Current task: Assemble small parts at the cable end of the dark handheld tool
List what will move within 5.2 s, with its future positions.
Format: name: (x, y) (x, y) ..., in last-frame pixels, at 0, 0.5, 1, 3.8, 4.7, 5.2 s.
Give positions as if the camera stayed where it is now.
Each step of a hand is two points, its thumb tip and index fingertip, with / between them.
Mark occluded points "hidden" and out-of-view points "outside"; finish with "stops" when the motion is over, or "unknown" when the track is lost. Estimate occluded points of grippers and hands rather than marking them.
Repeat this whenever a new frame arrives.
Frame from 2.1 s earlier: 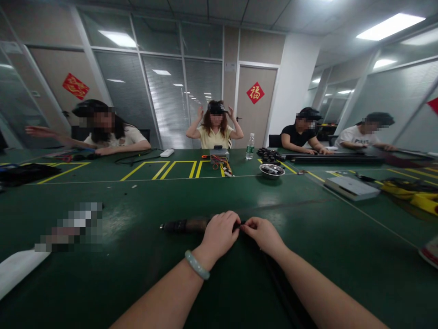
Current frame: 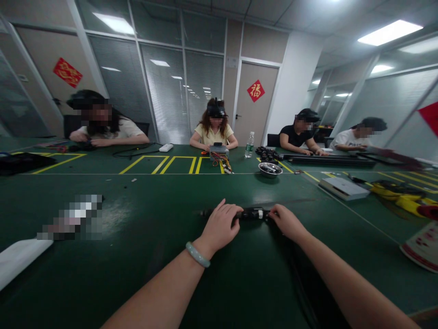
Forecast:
dark cylindrical handheld tool with cable: (236, 214) (320, 221) (318, 219) (195, 226) (197, 226) (200, 224)
left hand: (238, 220)/(244, 211) (240, 226)/(237, 211) (240, 226)/(238, 213) (232, 214)/(236, 204) (235, 229)/(236, 221) (235, 227)/(235, 221)
right hand: (270, 214)/(272, 216) (366, 243)/(371, 249) (343, 226)/(354, 220) (217, 223)/(217, 216) (248, 245)/(252, 245) (243, 224)/(244, 226)

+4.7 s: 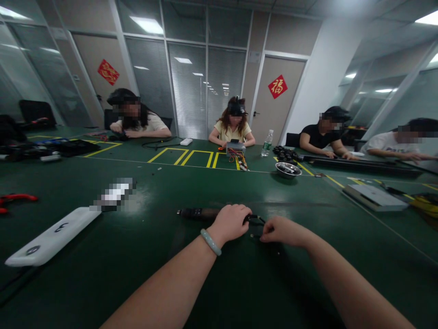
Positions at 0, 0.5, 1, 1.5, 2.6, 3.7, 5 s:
right hand: (262, 239)/(265, 240) (258, 219)/(258, 221) (260, 219)/(261, 221) (259, 222)/(260, 223) stops

